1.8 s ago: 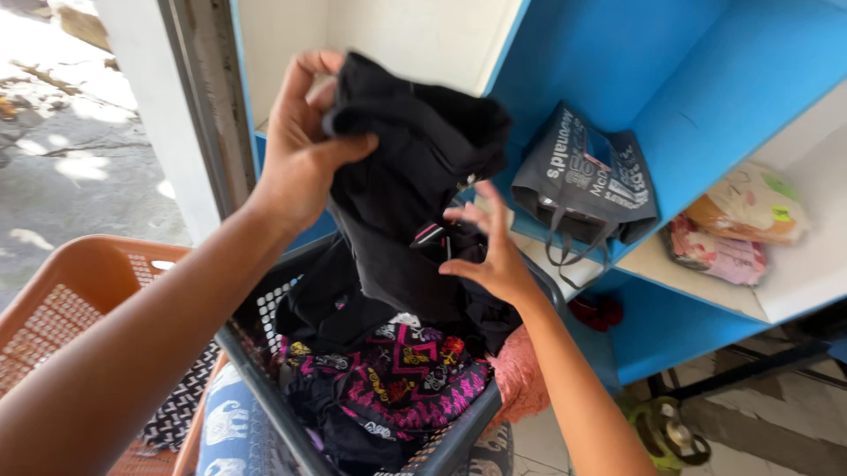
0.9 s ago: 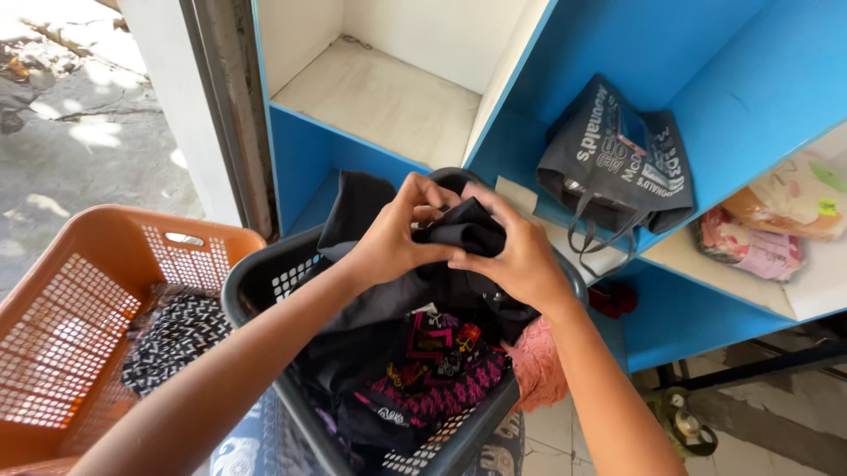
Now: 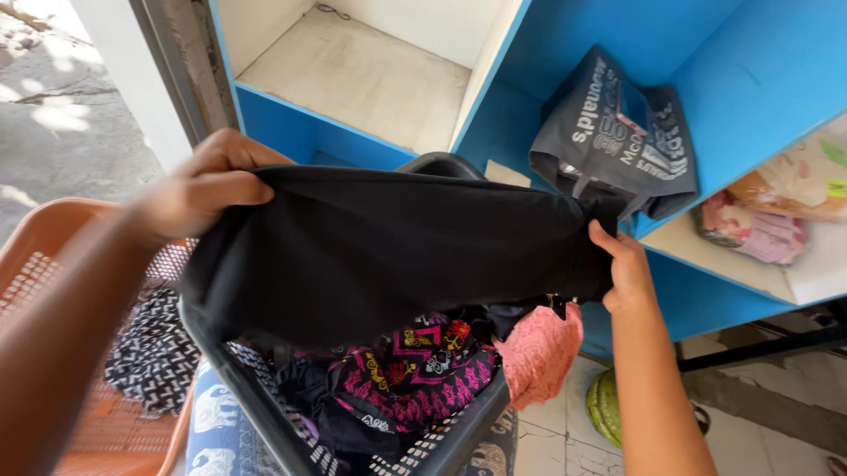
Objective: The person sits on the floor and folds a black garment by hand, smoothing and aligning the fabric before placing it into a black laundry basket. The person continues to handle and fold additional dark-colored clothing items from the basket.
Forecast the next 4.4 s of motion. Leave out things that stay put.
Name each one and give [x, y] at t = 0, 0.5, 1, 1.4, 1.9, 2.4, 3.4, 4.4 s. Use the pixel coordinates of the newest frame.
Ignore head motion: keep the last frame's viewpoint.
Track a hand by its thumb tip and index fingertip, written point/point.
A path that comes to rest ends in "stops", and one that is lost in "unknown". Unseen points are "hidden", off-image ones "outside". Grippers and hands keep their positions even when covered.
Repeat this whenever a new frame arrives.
plain black trousers: [397, 251] [368, 289] [369, 335] [422, 314] [424, 304] [323, 326] [281, 316] [377, 320]
left hand: [252, 201]/[291, 191] [321, 276]/[341, 249] [374, 310]/[399, 266] [357, 326]/[385, 276] [307, 353]/[324, 312] [207, 302]/[197, 273] [125, 299]/[137, 317] [347, 342]/[351, 305]
right hand: [595, 221]/[586, 218] [474, 260]/[496, 210] [423, 310]/[439, 286] [468, 275]/[486, 263] [495, 230]/[508, 228] [441, 248]/[449, 236] [402, 264]/[405, 262] [519, 269]/[551, 247]

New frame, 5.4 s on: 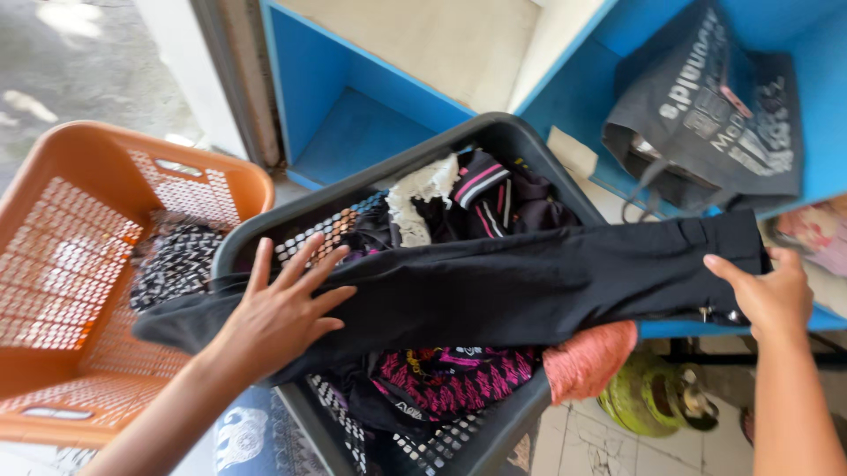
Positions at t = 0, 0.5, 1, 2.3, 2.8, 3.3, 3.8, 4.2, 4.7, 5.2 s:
plain black trousers: [457, 291] [258, 324] [258, 311] [387, 341] [408, 338] [452, 335] outside [559, 330] [512, 306] [490, 289]
left hand: [340, 324]/[354, 288] [79, 263]/[97, 246] [261, 339]/[256, 310] [478, 210]/[438, 225] [466, 212]/[462, 206] [566, 231]/[557, 145] outside [468, 442]/[531, 378] [451, 278]/[429, 262] [412, 322]/[408, 308]
right hand: [708, 266]/[771, 255] [319, 278]/[367, 176] [378, 286]/[393, 267] [506, 311]/[476, 301] [521, 308]/[496, 304] [508, 291]/[498, 236] outside [566, 427]/[553, 394] [567, 274]/[598, 256] [488, 336]/[475, 289]

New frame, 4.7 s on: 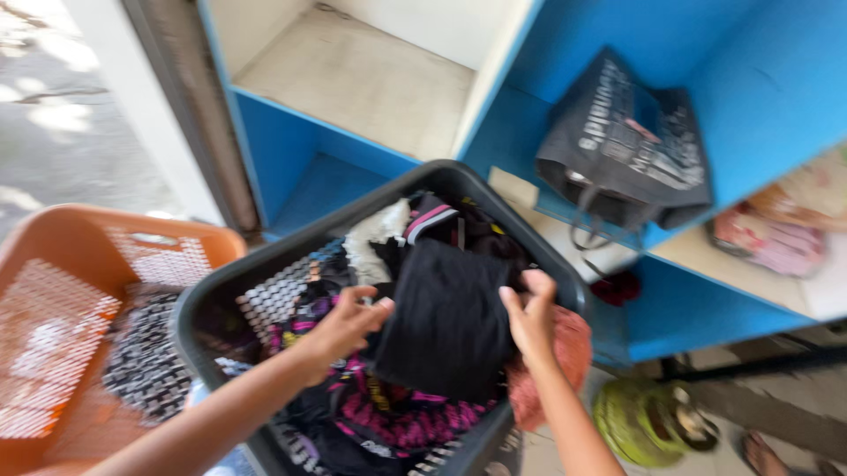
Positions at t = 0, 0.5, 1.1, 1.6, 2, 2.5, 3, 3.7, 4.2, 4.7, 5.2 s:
plain black trousers: [447, 320] [446, 306] [113, 316] [17, 391] [75, 399] [167, 396] stops
black garment with pink and white stripes: [437, 225] [437, 225] [437, 225] [437, 225] [437, 225] [437, 225] [382, 274] [399, 343] [278, 386] [432, 268] [435, 284]
left hand: [387, 301]/[373, 291] [361, 350]/[363, 339] [58, 397]/[98, 362] outside/[2, 404] [26, 438]/outside [146, 353]/[71, 315] [293, 394]/[277, 332] [370, 326]/[360, 290] [211, 428]/[203, 342] [359, 263]/[382, 262] [413, 297]/[410, 272]
right hand: [501, 285]/[530, 266] [443, 356]/[425, 312] [120, 422]/[67, 357] [43, 383]/[107, 327] [93, 377]/[120, 327] [197, 312]/[210, 263] [375, 319]/[376, 300] [399, 434]/[446, 372] [419, 363]/[397, 326] [494, 281]/[516, 210] [461, 315]/[463, 297]

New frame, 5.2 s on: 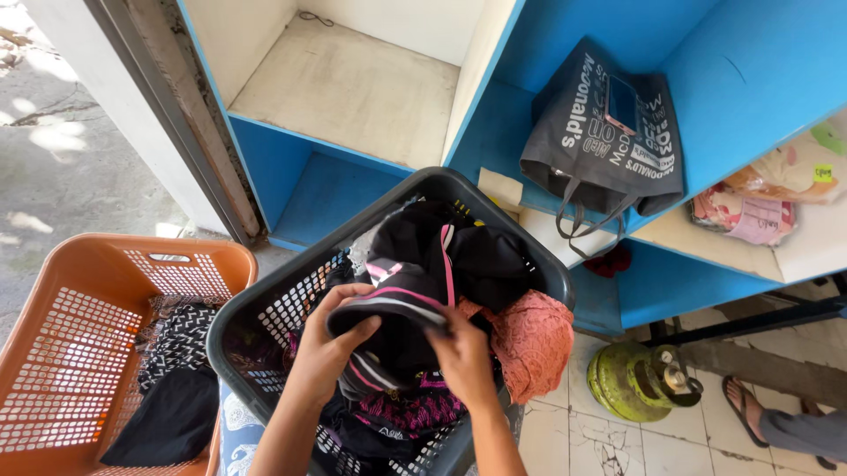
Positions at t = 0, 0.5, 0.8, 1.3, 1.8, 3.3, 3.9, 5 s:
black garment with pink and white stripes: [404, 297] [432, 336] [415, 341] [438, 359] [392, 350] [410, 346] [429, 321] [373, 337]
left hand: [376, 320]/[373, 295] [315, 333]/[338, 331] [358, 310]/[307, 259] [395, 327]/[408, 318] [350, 307]/[345, 302] [385, 360]/[381, 313] [389, 327]/[356, 310] [313, 318]/[338, 299]
right hand: [427, 327]/[429, 308] [574, 250]/[582, 253] [483, 295]/[483, 295] [531, 265]/[547, 258] [486, 316]/[475, 307] [449, 333]/[453, 325] [494, 299]/[494, 305] [429, 342]/[431, 326]

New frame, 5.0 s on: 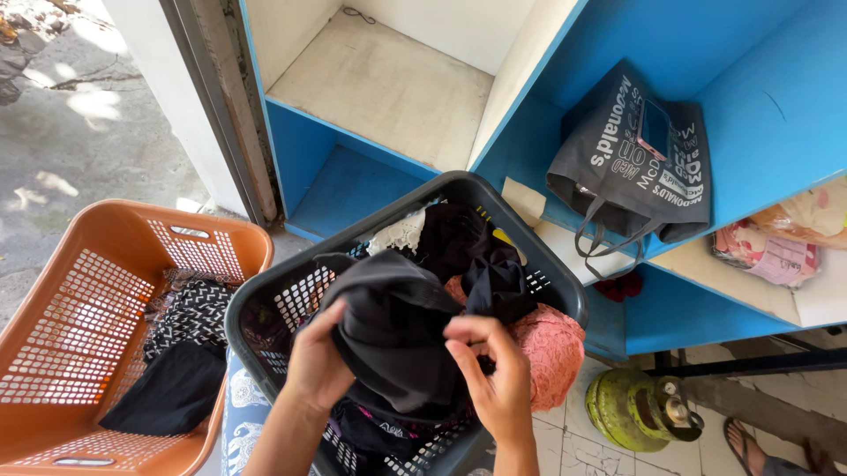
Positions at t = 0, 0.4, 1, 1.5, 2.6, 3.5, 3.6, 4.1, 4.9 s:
black garment with pink and white stripes: [397, 331] [386, 354] [419, 346] [416, 335] [460, 280] [424, 296] [422, 305] [413, 297] [473, 303]
left hand: [338, 304]/[364, 290] [362, 320]/[382, 317] [409, 342]/[400, 331] [355, 288]/[383, 287] [433, 327]/[426, 256] [435, 350]/[426, 315] [424, 329]/[425, 313] [381, 299]/[398, 280] [354, 287]/[378, 239]
right hand: [452, 343]/[455, 327] [404, 351]/[399, 335] [471, 325]/[461, 320] [472, 328]/[480, 320] [573, 262]/[566, 264] [491, 318]/[472, 308] [490, 313]/[474, 305] [502, 323]/[505, 312] [681, 327]/[675, 340]

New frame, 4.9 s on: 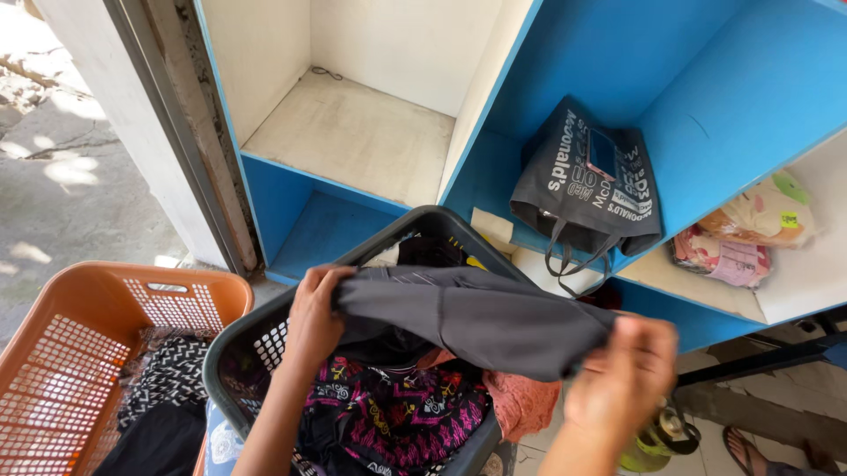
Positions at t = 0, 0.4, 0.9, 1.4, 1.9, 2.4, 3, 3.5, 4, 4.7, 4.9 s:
black garment with pink and white stripes: [443, 317] [396, 323] [391, 336] [391, 334] [365, 331] [388, 340] [388, 335] [382, 334] [388, 335] [408, 336] [439, 301]
left hand: [333, 315]/[352, 267] [430, 367]/[417, 355] [381, 354]/[404, 351] [366, 364]/[395, 356] [390, 412]/[382, 334] [356, 373]/[364, 334] [426, 376]/[425, 363] [366, 347]/[391, 346] [367, 349]/[393, 339] [402, 381]/[389, 322] [366, 314]/[359, 280]
right hand: [627, 320]/[625, 332] [472, 320]/[471, 321] [457, 332]/[445, 346] [454, 338]/[446, 351] [402, 368]/[414, 355] [499, 340]/[494, 336] [444, 348]/[446, 345] [449, 339]/[436, 332] [448, 328]/[443, 338] [524, 293]/[532, 273] [642, 301]/[654, 273]

